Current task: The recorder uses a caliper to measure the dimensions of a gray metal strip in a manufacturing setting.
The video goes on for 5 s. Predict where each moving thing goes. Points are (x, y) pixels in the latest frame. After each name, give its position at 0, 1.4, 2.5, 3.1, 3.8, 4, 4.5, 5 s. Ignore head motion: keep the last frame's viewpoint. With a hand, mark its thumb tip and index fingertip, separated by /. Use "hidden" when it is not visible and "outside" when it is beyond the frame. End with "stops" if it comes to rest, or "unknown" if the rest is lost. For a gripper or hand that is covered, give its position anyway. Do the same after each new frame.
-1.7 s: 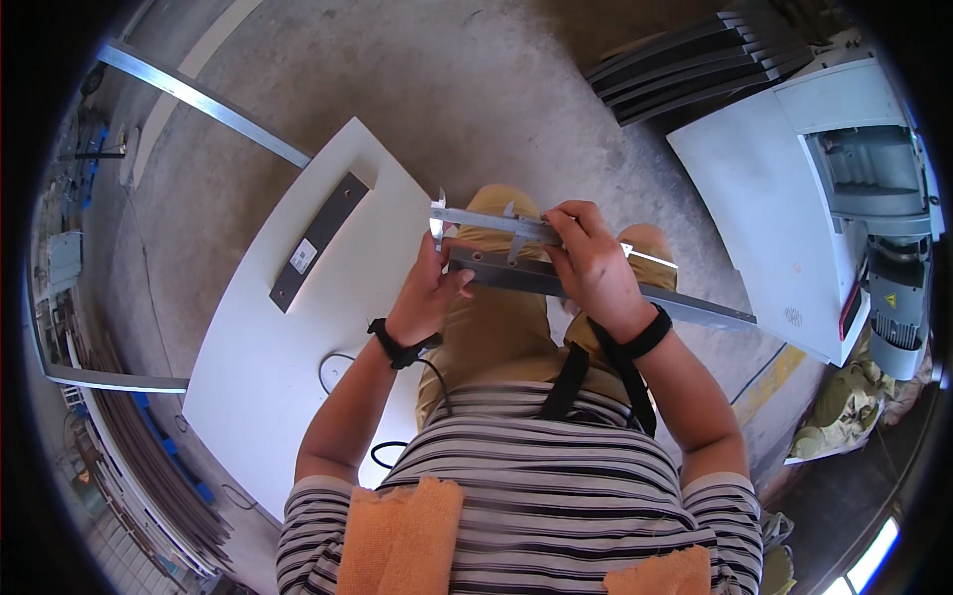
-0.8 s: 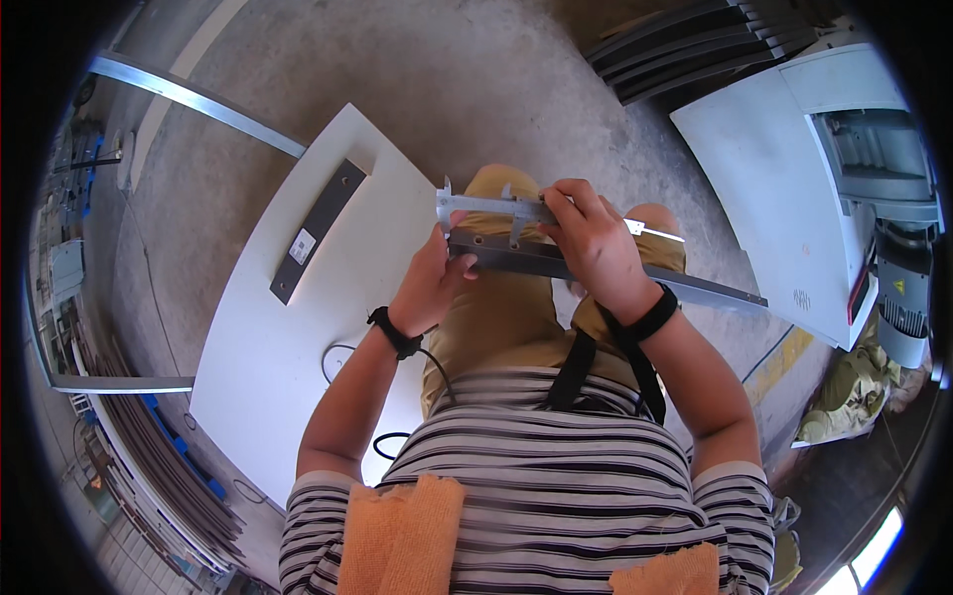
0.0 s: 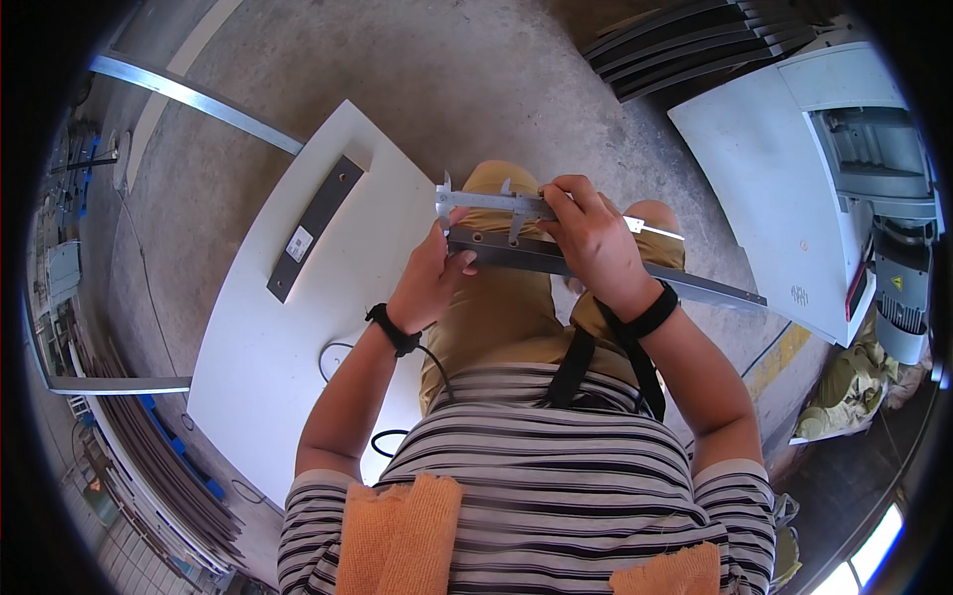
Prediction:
steel vernier caliper: (536, 207) (535, 223) (525, 244) (523, 242) (526, 236) (530, 240) (574, 166) (821, 223)
long gray strip with holes and label: (584, 265) (579, 285) (577, 293) (576, 291) (579, 287) (600, 294) (594, 267) (591, 251)
left hand: (465, 252)/(462, 207) (452, 282)/(457, 243) (452, 293)/(452, 241) (452, 288)/(448, 232) (458, 286)/(446, 223) (462, 285)/(453, 237) (459, 265)/(461, 241) (452, 242)/(446, 232)
right hand: (550, 221)/(549, 193) (559, 245)/(554, 213) (539, 262)/(533, 228) (538, 260)/(532, 227) (540, 255)/(536, 223) (530, 255)/(530, 229) (577, 183)/(590, 161) (809, 218)/(806, 230)

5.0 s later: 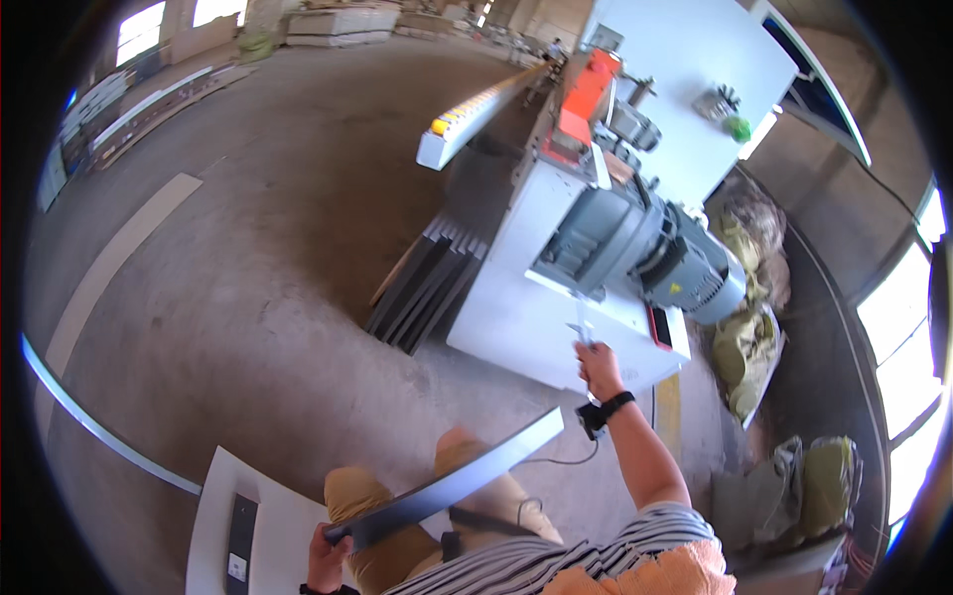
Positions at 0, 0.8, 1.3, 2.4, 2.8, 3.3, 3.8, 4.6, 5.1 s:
steel vernier caliper: (584, 336) (574, 367) (618, 304) hidden hidden hidden hidden hidden hidden
long gray strip with holes and label: (444, 491) (409, 460) (386, 448) (417, 410) (383, 414) (285, 548) (268, 571) stops
left hand: (350, 535)/(342, 529) (273, 532)/(278, 523) (267, 568)/(272, 560) (316, 548)/(280, 517) (317, 564)/(282, 533) outside (271, 577)/(230, 564) unknown
right hand: (575, 341)/(580, 349) (567, 374)/(568, 383) (580, 322)/(573, 321) (467, 373)/(438, 363) (466, 389)/(445, 382) (348, 483)/(345, 488) (404, 460)/(405, 463) unknown

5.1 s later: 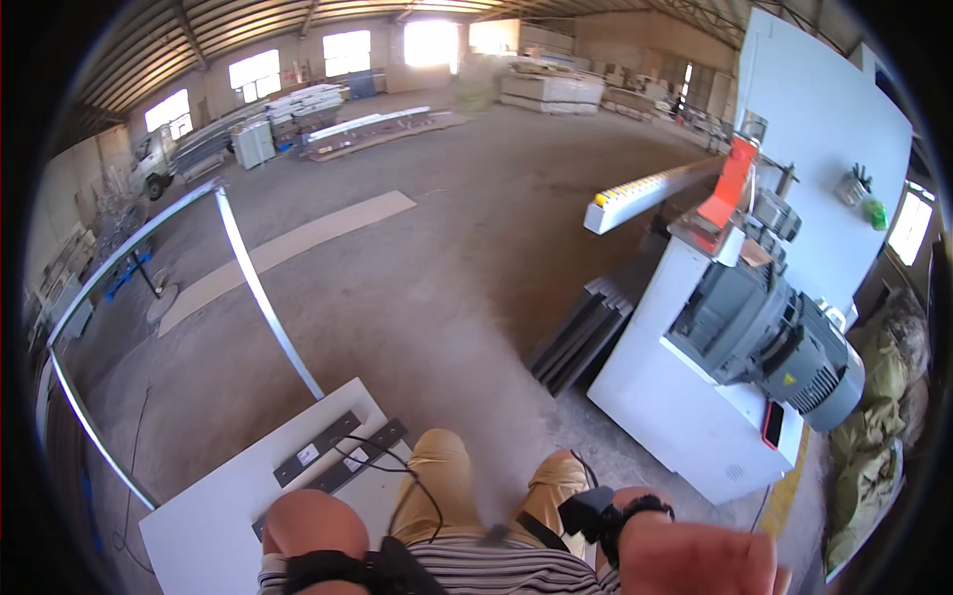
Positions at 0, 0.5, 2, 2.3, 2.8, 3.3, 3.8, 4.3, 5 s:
right hand: outside (603, 427)/(601, 419) (558, 473)/(562, 460) (479, 457)/(479, 456) (480, 460)/(479, 454) (477, 477)/(476, 476) (475, 511)/(476, 504) (473, 523)/(476, 520) (588, 516)/(593, 516)

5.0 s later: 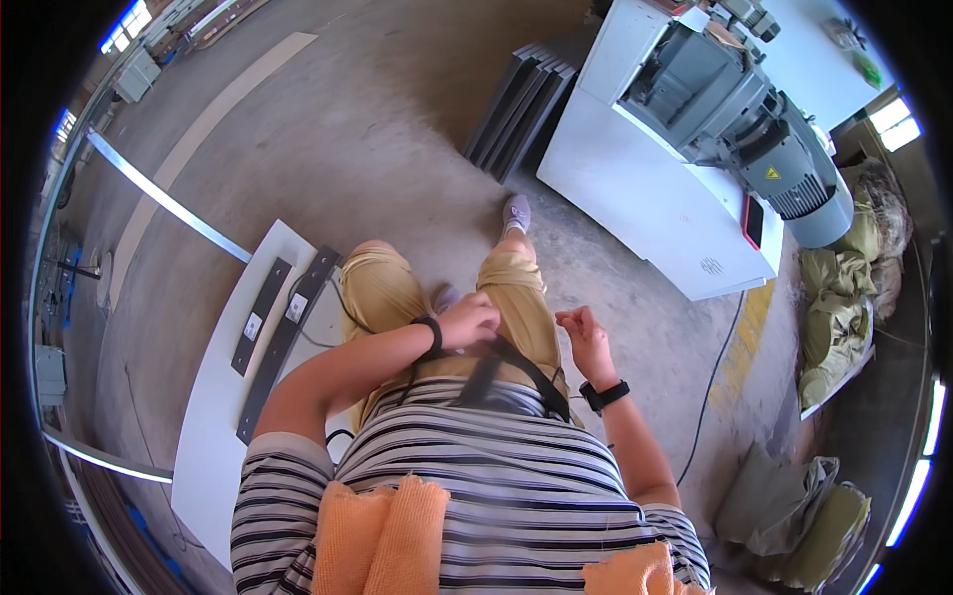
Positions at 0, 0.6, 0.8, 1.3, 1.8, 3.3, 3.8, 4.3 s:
left hand: (492, 334)/(489, 325) (496, 334)/(503, 335) (498, 331)/(506, 334) (506, 348)/(512, 348) (447, 338)/(455, 322) (413, 318)/(416, 292) (419, 317)/(422, 295) (421, 320)/(425, 297)
right hand: (561, 319)/(566, 318) (540, 329)/(541, 318) (542, 330)/(542, 324) (563, 352)/(566, 352) (548, 329)/(552, 298) (535, 309)/(533, 292) (543, 307)/(542, 296) (542, 312)/(539, 297)

